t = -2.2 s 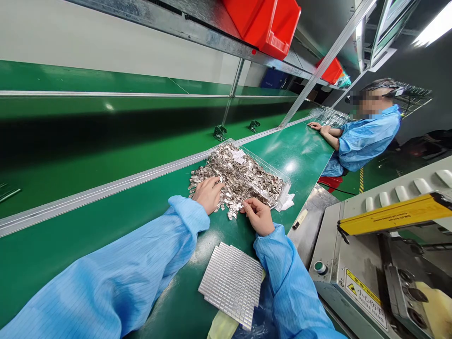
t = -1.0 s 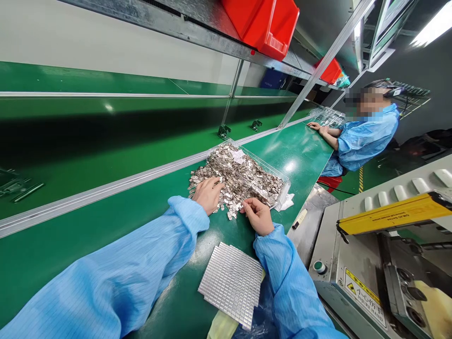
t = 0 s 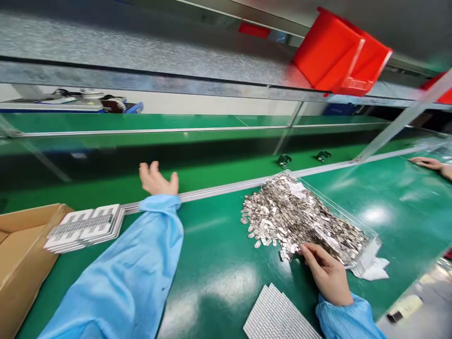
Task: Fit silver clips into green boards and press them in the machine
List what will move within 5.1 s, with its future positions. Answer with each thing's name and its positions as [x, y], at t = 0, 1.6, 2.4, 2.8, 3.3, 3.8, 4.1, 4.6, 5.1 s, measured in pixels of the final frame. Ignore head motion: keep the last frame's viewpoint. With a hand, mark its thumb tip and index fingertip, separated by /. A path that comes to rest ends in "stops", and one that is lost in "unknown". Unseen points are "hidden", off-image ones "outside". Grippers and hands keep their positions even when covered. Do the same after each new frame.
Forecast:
green plastic board: hidden outside outside outside outside outside outside [301, 338] outside
small silver clip: [299, 250] outside outside outside outside outside outside outside outside
left hand: [175, 172]/[160, 162] outside/[279, 318] outside outside outside outside/[281, 310] outside/[285, 325] outside/[289, 329] outside/[295, 331]
right hand: [299, 247]/[297, 243] outside outside outside outside outside outside outside outside

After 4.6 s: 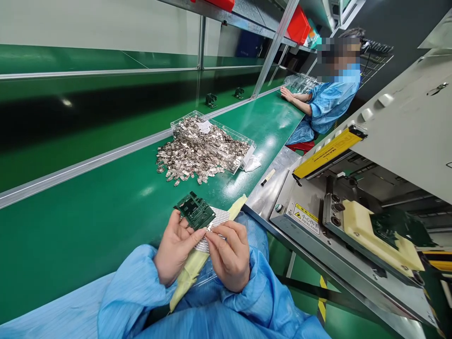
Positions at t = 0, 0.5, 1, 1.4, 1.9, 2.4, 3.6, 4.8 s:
green plastic board: [195, 211] [198, 211] [191, 202] [191, 203] [188, 204] [193, 210] [203, 219] [201, 225]
small silver clip: [208, 230] [208, 236] [200, 227] [194, 229] [204, 231] [201, 228] [212, 232] [208, 228]
left hand: [207, 227]/[195, 213] [209, 229]/[199, 212] [202, 218]/[192, 203] [201, 219]/[191, 204] [200, 217]/[187, 211] [204, 223]/[193, 210] [204, 232]/[197, 211] [205, 229]/[199, 215]
right hand: [213, 238]/[205, 233] [215, 239]/[209, 232] [203, 240]/[196, 234] [189, 234]/[188, 241] [208, 237]/[203, 239] [206, 238]/[200, 230] [215, 233]/[215, 237] [206, 226]/[209, 226]

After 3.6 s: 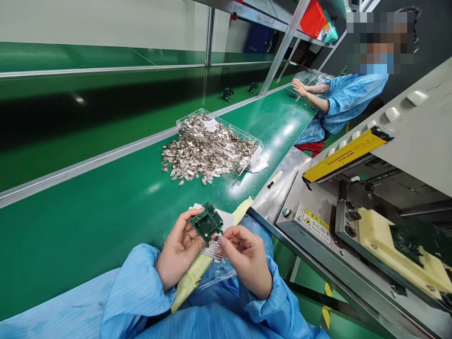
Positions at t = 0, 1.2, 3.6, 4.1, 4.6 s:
green plastic board: [207, 223] [204, 229] [221, 238] [220, 238] [217, 240]
small silver clip: [215, 236] [211, 232] [224, 244] [220, 243] [219, 243]
right hand: [218, 238]/[219, 243] [209, 230]/[213, 230] [225, 239]/[237, 238] [224, 240]/[235, 239] [226, 238]/[234, 236]

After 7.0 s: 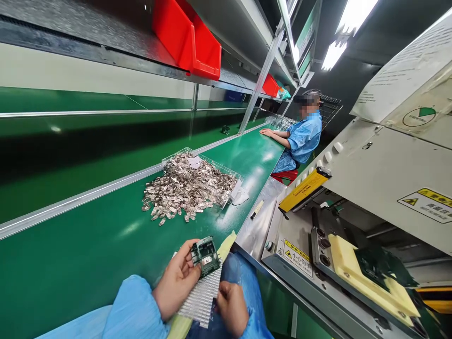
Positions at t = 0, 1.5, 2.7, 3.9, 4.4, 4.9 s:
green plastic board: [205, 256] [205, 260] hidden [389, 270] stops
green plastic board: [383, 266] [383, 266] [400, 268] [277, 275] [271, 276] [108, 155]
left hand: [208, 264]/[205, 245] [202, 263]/[201, 246] [444, 308]/[398, 252] [284, 293]/[282, 264] [281, 296]/[280, 259] [129, 158]/[108, 149]

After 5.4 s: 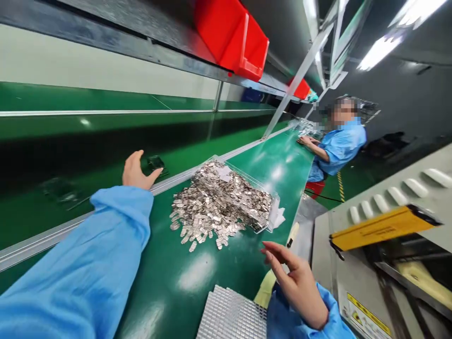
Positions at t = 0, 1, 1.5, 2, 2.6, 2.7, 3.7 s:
green plastic board: [153, 166] [174, 166] stops
green plastic board: [61, 191] [135, 217] [180, 233] [239, 296] [240, 304] [240, 304] [243, 319]
small silver clip: hidden [219, 229] [264, 255] [265, 322] [247, 317] [247, 316] [249, 337]
right hand: [268, 255]/[263, 245] [217, 227]/[219, 227] [267, 259]/[259, 255] [276, 329]/[274, 330] [247, 312]/[249, 318] [247, 311]/[250, 319] [249, 329]/[262, 328]

